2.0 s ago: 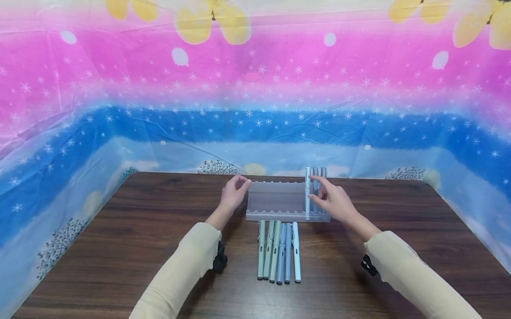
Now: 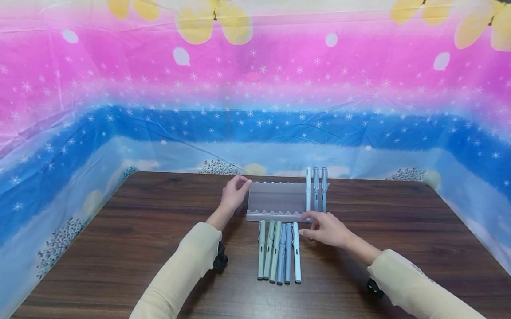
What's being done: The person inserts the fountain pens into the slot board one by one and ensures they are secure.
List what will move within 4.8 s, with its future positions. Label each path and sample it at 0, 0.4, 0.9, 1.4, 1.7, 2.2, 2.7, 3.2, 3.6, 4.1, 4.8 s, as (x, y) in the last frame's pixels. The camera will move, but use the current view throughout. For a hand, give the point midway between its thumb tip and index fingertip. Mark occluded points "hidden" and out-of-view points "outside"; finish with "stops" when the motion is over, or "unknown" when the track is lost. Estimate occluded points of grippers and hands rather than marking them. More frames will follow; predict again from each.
light blue fountain pen: (297, 253) (297, 253) (299, 254) (302, 256) (303, 256) (312, 257) (314, 251) (315, 240) (313, 227) (311, 214) (308, 196)
right hand: (293, 222) (290, 224) (289, 226) (291, 229) (291, 230) (292, 229) (294, 222) (297, 211) (299, 200) (299, 189) (299, 174)

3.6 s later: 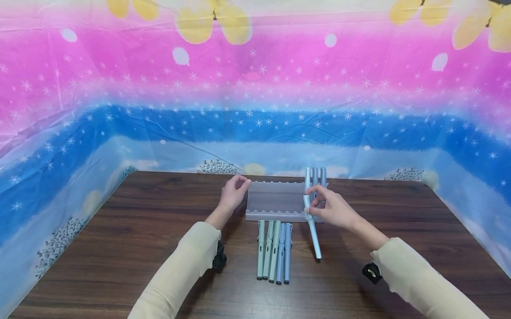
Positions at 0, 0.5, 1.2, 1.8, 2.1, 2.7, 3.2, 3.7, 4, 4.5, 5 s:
light blue fountain pen: (312, 227) (310, 214) (307, 196) (304, 186) (303, 188) (301, 193) stops
right hand: (298, 200) (298, 189) (298, 174) (298, 167) (297, 169) (294, 174) stops

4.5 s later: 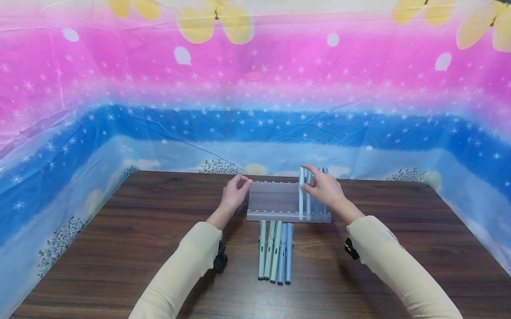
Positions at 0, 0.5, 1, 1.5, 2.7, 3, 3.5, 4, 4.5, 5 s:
slate blue fountain pen: (289, 253) (289, 253) (289, 253) (289, 253) (289, 253) (289, 253) (288, 253) (306, 256) stops
right hand: (294, 174) (294, 174) (296, 180) (293, 197) (286, 220) (283, 222) (281, 226) (287, 226) (289, 228) (289, 230)

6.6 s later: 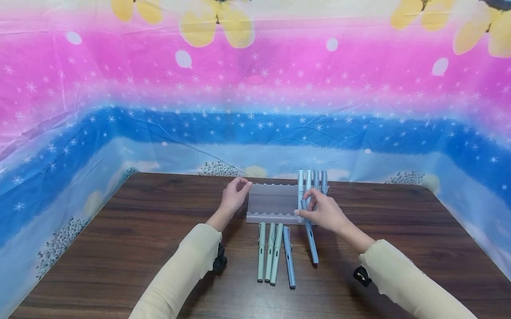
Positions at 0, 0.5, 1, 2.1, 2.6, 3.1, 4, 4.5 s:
slate blue fountain pen: (310, 232) (308, 213) (306, 201) (298, 188) (296, 192) (294, 196) stops
right hand: (293, 203) (294, 187) (294, 176) (290, 166) (287, 171) (283, 175) stops

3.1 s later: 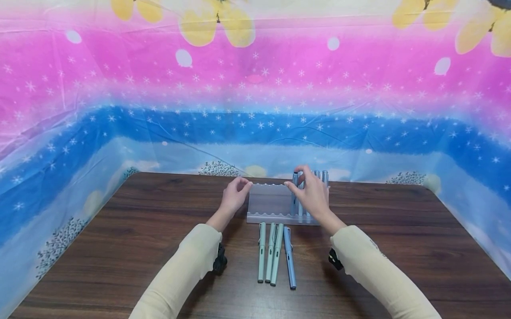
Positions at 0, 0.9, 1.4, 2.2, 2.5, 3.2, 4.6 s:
right hand: (284, 175) (289, 176) (287, 177) (287, 176) (291, 174) (290, 200) (282, 228)

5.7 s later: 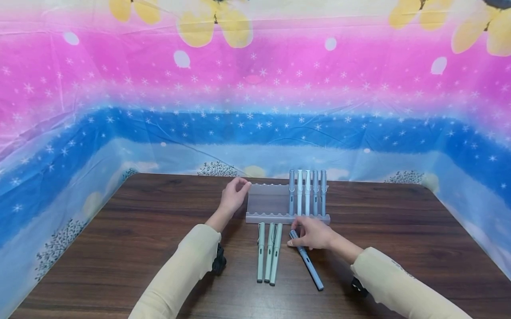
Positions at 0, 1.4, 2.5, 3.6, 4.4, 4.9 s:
slate blue fountain pen: (307, 260) (306, 242) (299, 214) (292, 189) (287, 191) (285, 196)
right hand: (284, 233) (287, 211) (287, 187) (287, 168) (281, 170) (279, 175)

